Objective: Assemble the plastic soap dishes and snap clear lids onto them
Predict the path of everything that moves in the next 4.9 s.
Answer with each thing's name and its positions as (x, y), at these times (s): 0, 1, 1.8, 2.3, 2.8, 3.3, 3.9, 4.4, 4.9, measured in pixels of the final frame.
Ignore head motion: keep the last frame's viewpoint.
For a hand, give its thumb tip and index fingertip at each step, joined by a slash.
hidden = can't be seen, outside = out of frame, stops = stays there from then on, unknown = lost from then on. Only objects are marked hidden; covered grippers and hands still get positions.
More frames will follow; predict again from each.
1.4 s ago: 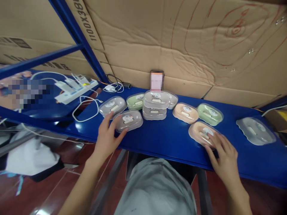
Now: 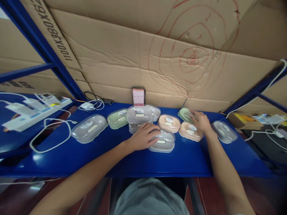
gray slotted soap tray: (161, 142) (166, 142) (160, 135) stops
cream soap dish base: hidden (166, 151) (164, 153) (166, 152) (166, 152) (165, 151) (165, 151) (164, 152) (157, 152)
clear lid with sticker: (161, 139) (172, 134) stops
clear lid with sticker: (187, 113) (186, 113) (196, 117) stops
clear lid with sticker: (170, 121) (170, 121) (170, 112) (168, 110) stops
gray slotted soap tray: (224, 132) (224, 132) (224, 132) (224, 132) (218, 131) (214, 132) (209, 132) (186, 113) (186, 112)
clear lid with sticker: (226, 130) (226, 130) (226, 130) (226, 130) (219, 129) (186, 113) hidden hidden hidden
left hand: (159, 138)/(160, 135) (165, 152)/(166, 147) (161, 148)/(161, 148) (163, 161)/(159, 153) (163, 160)/(158, 152) (162, 155)/(157, 151) (163, 153)/(157, 151) (161, 149)/(157, 148) (140, 117)/(139, 108)
right hand: (190, 116)/(189, 112) (184, 115)/(185, 116) (170, 121)/(168, 120) (174, 118)/(170, 115) (217, 129)/(222, 125) (188, 118)/(189, 109) (208, 137)/(208, 132) (187, 116)/(183, 111) (151, 119)/(148, 104)

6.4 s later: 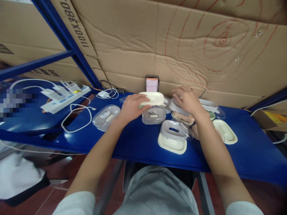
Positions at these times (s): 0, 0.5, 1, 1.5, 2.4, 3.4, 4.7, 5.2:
gray slotted soap tray: (178, 106) (190, 110) (188, 113) stops
cream soap dish base: (151, 99) (135, 94) (127, 95) stops
gray slotted soap tray: (154, 116) (154, 116) (154, 116) (154, 116) (153, 124) (157, 116) (141, 101) (141, 101)
clear lid with sticker: (153, 112) (153, 112) (153, 112) (153, 112) (153, 120) (158, 114) stops
clear lid with sticker: hidden (162, 100) (166, 99) (168, 96) stops
green slotted soap tray: (132, 108) (132, 108) (138, 109) (140, 107) (147, 106) (141, 109) stops
clear lid with sticker: (135, 104) (135, 104) (136, 105) (127, 100) stops
gray slotted soap tray: (106, 118) (106, 118) (106, 118) (106, 118) (106, 118) (106, 118) (116, 124) (112, 125)
clear lid with sticker: (105, 115) (105, 115) (105, 115) (105, 115) (105, 115) (105, 115) (115, 121) (111, 123)
left hand: (150, 105)/(149, 101) (136, 100)/(137, 95) (139, 105)/(141, 101) (137, 117)/(143, 113) (141, 106)/(146, 106) (157, 118)/(159, 116) (119, 130)/(113, 118) (120, 131)/(113, 120)
right hand: (175, 95)/(171, 93) (167, 109)/(164, 101) (173, 101)/(169, 97) (169, 116)/(162, 109) (159, 127)/(148, 118) (160, 116)/(155, 110) unknown

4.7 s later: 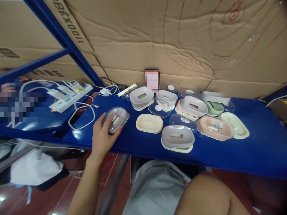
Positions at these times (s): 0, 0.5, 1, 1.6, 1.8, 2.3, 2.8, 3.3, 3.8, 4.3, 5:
gray slotted soap tray: (178, 137) (178, 137) (178, 137) (178, 137) (178, 137) (178, 137) (178, 137) (178, 138) (177, 141) (172, 142) (169, 145)
cream soap dish base: (179, 149) (179, 149) (179, 149) (179, 149) (179, 149) (179, 149) (179, 149) (179, 151) (164, 147) (169, 148) hidden
gray slotted soap tray: (117, 120) (114, 122) (127, 132) (130, 133) (132, 131) (191, 99) (201, 102) stops
clear lid with sticker: (116, 118) (113, 119) (126, 129) (116, 118) (119, 119) stops
cream soap dish base: hidden hidden hidden (126, 146) (126, 146) (127, 117) (117, 107) stops
left hand: (122, 126)/(114, 115) (122, 127)/(115, 117) (124, 136)/(122, 126) (116, 131)/(116, 120) (130, 147)/(119, 136) (123, 129)/(124, 126) (117, 114)/(119, 110) (165, 155)/(169, 144) (165, 156)/(167, 148) (163, 154)/(166, 145) (161, 156)/(162, 148)

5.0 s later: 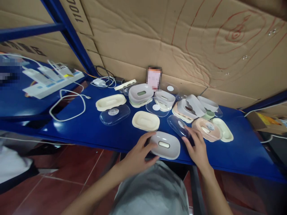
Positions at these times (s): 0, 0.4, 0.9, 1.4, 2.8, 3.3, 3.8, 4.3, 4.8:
gray slotted soap tray: (165, 145) (165, 146) (165, 146) (252, 136) (240, 132) stops
clear lid with sticker: (179, 126) (165, 144) (166, 145) (253, 134) (242, 130) stops
cream soap dish base: (146, 121) (146, 121) (146, 121) (146, 121) (154, 141) (151, 143) (146, 146) hidden hidden
clear lid with sticker: (157, 107) (157, 107) (157, 107) (157, 107) (157, 107) (157, 107) (157, 107) (157, 107) (163, 128)
gray slotted soap tray: (165, 99) (165, 99) (165, 99) (165, 99) (165, 99) (163, 98) (155, 135) (149, 139) (149, 141)
left hand: (156, 155)/(158, 147) (157, 155)/(161, 139) (157, 157)/(161, 139) (148, 141)/(152, 130) (127, 134)/(129, 125) (144, 151)/(146, 150) (142, 149)/(145, 138) (142, 148)/(142, 144) (142, 150)/(141, 132)
right hand: (183, 139)/(184, 128) (172, 160)/(170, 148) (171, 161)/(172, 149) (244, 137)/(260, 138) (167, 147)/(162, 137) (166, 107)/(166, 101) (163, 148)/(157, 141) (160, 146)/(152, 138) (176, 123)/(170, 120)

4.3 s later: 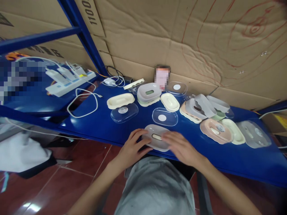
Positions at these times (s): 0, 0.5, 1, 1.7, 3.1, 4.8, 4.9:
peach soap dish with lid: (217, 131) (217, 131) (217, 131) (217, 131) (217, 131) (266, 125) (267, 126)
clear lid with sticker: (165, 117) (170, 127) (157, 135) (157, 137) (263, 154) (269, 155) (269, 155)
gray slotted soap tray: (157, 137) (156, 139) (156, 139) (157, 142) (262, 156) (271, 159) (271, 159)
left hand: (150, 146)/(151, 141) (150, 148)/(150, 130) (151, 148)/(151, 132) (149, 149)/(151, 133) (150, 145)/(154, 138) stops
right hand: (168, 144)/(160, 136) (185, 122)/(179, 119) (161, 151)/(156, 135) (160, 155)/(154, 138) (250, 158)/(278, 153) (270, 116)/(271, 117) (246, 118)/(246, 116)

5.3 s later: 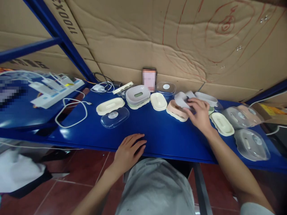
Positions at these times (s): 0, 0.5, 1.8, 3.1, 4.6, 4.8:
cream soap dish base: (178, 116) (178, 116) (178, 116) (178, 116) (178, 116) (170, 126)
gray slotted soap tray: (183, 100) (193, 129) (152, 138) (154, 137) (102, 128) (102, 128)
cream soap dish base: (158, 102) (158, 102) (151, 147) hidden hidden hidden
clear lid with sticker: (115, 117) (115, 117) (115, 117) (154, 133) (100, 125) (100, 125)
left hand: (143, 145)/(147, 142) (167, 126)/(170, 122) (138, 142)/(141, 131) (149, 148)/(152, 140) (146, 146)/(151, 136) (163, 144)/(166, 135)
right hand: (185, 108)/(186, 106) (191, 139)/(190, 132) (156, 149)/(150, 141) (166, 146)/(159, 138) (183, 125)/(180, 115) (182, 122)/(180, 114)

